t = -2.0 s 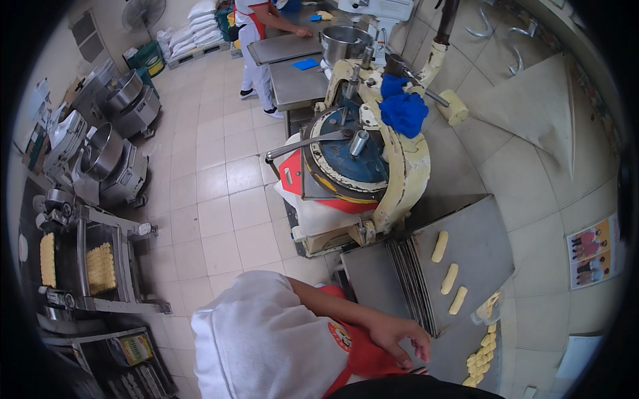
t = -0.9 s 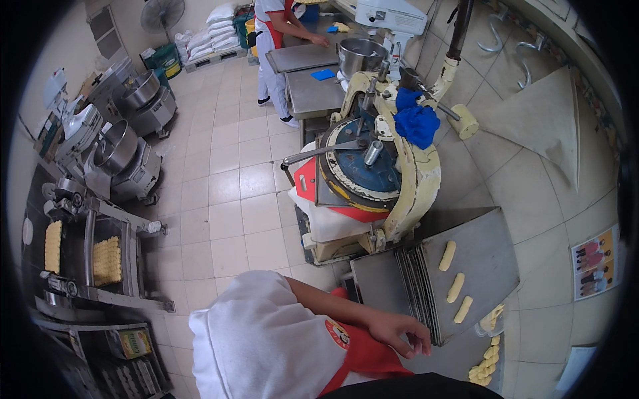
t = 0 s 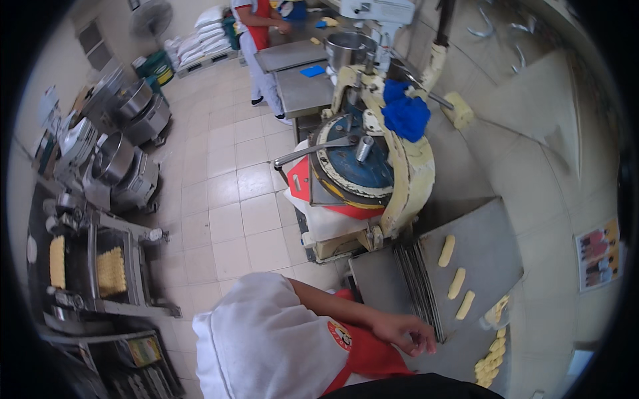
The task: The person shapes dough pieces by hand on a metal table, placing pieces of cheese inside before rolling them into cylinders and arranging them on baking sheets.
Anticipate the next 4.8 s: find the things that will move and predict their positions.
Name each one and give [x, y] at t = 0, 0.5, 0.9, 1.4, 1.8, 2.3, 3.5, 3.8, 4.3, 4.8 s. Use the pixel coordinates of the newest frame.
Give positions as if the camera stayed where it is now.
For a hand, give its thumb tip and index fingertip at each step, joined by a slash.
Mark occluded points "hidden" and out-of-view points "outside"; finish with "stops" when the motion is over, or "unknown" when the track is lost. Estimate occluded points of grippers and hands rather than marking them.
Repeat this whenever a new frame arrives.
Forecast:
yellow dough piece: hidden hidden hidden hidden hidden [426, 369] [438, 369] [439, 362] [431, 367] [427, 364]
left hand: [411, 358]/[430, 353] [424, 383]/[433, 380] outside unknown
right hand: [415, 366]/[432, 367] [410, 371]/[429, 373] [434, 398]/[446, 396] [460, 393]/[468, 385] [463, 394]/[470, 390] [427, 377]/[433, 371] [432, 380]/[436, 377] [415, 378]/[432, 368] [401, 385]/[422, 375] [429, 386]/[440, 379]

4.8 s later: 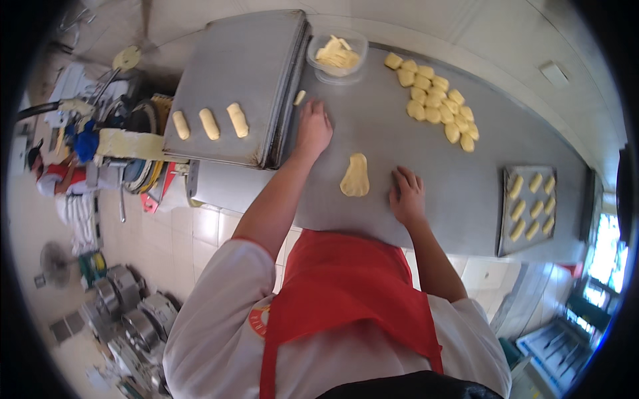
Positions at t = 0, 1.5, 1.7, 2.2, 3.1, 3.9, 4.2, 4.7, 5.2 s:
yellow dough piece: [355, 177] [361, 180] [359, 179] [357, 179] [357, 180] [360, 193] [361, 196] [358, 192] [346, 183]
left hand: [325, 118]/[324, 109] [354, 176]/[354, 165] [351, 178]/[352, 163] [352, 178]/[354, 163] [349, 188]/[353, 171] [351, 201]/[353, 182] [353, 201]/[355, 184] [344, 202]/[342, 185] [327, 190]/[337, 161]
right hand: [393, 191]/[394, 173] [368, 173]/[365, 159] [365, 180]/[364, 163] [360, 182]/[361, 168] [354, 190]/[358, 173] [358, 199]/[360, 181] [361, 201]/[362, 183] [366, 199]/[380, 193] [351, 195]/[344, 171]

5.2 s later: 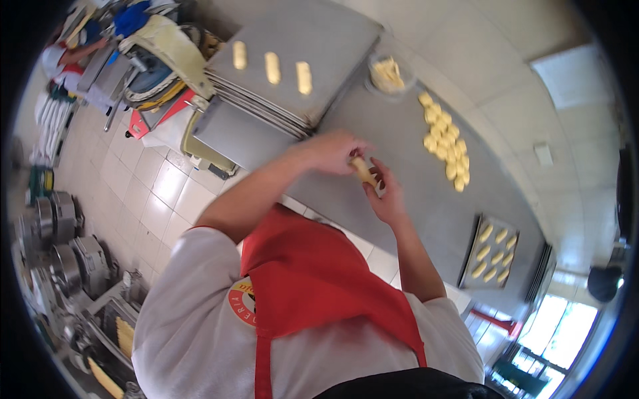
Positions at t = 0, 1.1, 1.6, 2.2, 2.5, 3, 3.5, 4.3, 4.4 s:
yellow dough piece: [364, 172] [267, 26] stops
yellow dough piece: [431, 144] [431, 144] [423, 138] [423, 163] [366, 199] [574, 207] [370, 172] stops
left hand: [353, 168]/[370, 147] [248, 143]/[291, 129] [392, 160]/[394, 159] [374, 151]/[375, 155] [371, 163]/[366, 183] [335, 147]/[340, 155] [344, 199]/[357, 186] [389, 76]/[379, 71] [389, 79]/[377, 72]
right hand: [367, 182]/[371, 158] [377, 111]/[384, 94] [417, 151]/[414, 141] [408, 171]/[409, 163] [385, 195]/[380, 194] [486, 175]/[499, 171] [357, 216]/[364, 191] [398, 213]/[406, 196] [397, 215]/[404, 198]

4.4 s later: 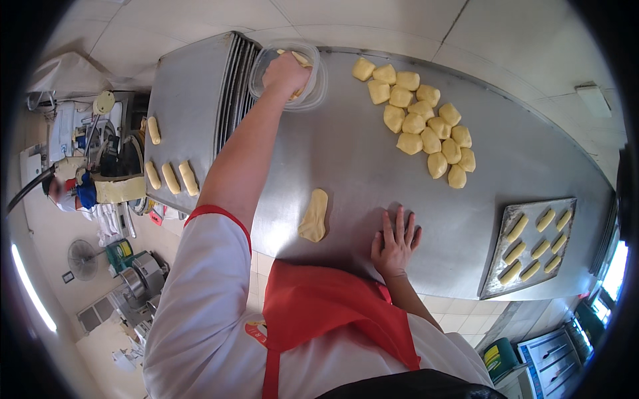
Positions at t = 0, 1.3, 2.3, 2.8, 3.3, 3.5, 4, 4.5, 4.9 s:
pale cheese strip: hidden [321, 170] [279, 149] stops
left hand: [311, 68]/[296, 66] [307, 188]/[305, 169] [324, 199]/[328, 181] [319, 198]/[327, 184] [318, 211]/[328, 195] [317, 214]/[327, 197] [315, 217]/[323, 200] stops
right hand: [380, 235]/[386, 213] [317, 193]/[327, 176] [333, 201]/[335, 193] [330, 205]/[334, 193] [329, 217]/[331, 204] [330, 220]/[332, 207] [323, 222]/[327, 207] [323, 228]/[327, 211] [322, 226]/[327, 205]

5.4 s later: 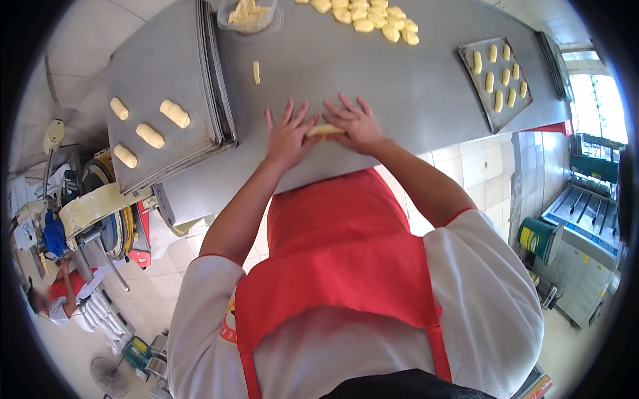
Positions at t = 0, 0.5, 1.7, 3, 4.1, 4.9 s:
yellow dough piece: [326, 131] [326, 129] [322, 144] [142, 86] stops
yellow dough piece: [390, 33] [390, 33] [390, 33] [390, 33] [348, 95] [321, 102]
left hand: [321, 137]/[317, 113] [322, 137]/[318, 116] [319, 156]/[306, 132] [202, 220]/[206, 163] [349, 74]/[352, 92] [323, 131]/[323, 112]
right hand: [330, 136]/[325, 112] [325, 142]/[321, 115] [340, 150]/[336, 132] [286, 75]/[293, 48] [360, 70]/[354, 82] [338, 125]/[328, 102]

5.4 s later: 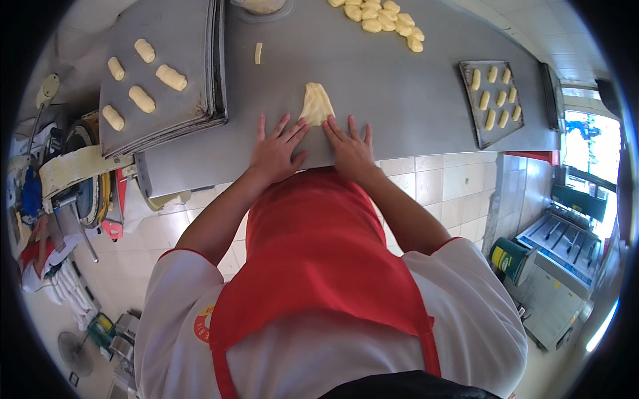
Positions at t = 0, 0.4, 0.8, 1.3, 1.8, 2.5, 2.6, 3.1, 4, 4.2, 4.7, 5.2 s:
yellow dough piece: [316, 105] [312, 106] [312, 106] [308, 107] [316, 110] [312, 110] [317, 115] [314, 114] [316, 115] [317, 123] stops
left hand: [304, 156]/[305, 128] [295, 144]/[290, 131] [254, 61]/[244, 54] [303, 95]/[299, 79] [309, 107]/[308, 97] [306, 114]/[305, 96] [309, 121]/[309, 104] [306, 121]/[305, 102] [312, 123]/[311, 105] [311, 129]/[311, 113] [310, 137]/[307, 119] [301, 137]/[287, 117]
right hand: [337, 150]/[323, 124] [353, 154]/[335, 139] [372, 109]/[362, 99] [313, 97]/[308, 81] [321, 107]/[318, 91] [317, 115]/[313, 97] [321, 120]/[315, 101] [316, 127]/[312, 103] [318, 126]/[312, 103] [319, 131]/[312, 110] [321, 134]/[315, 113] [330, 129]/[335, 113]

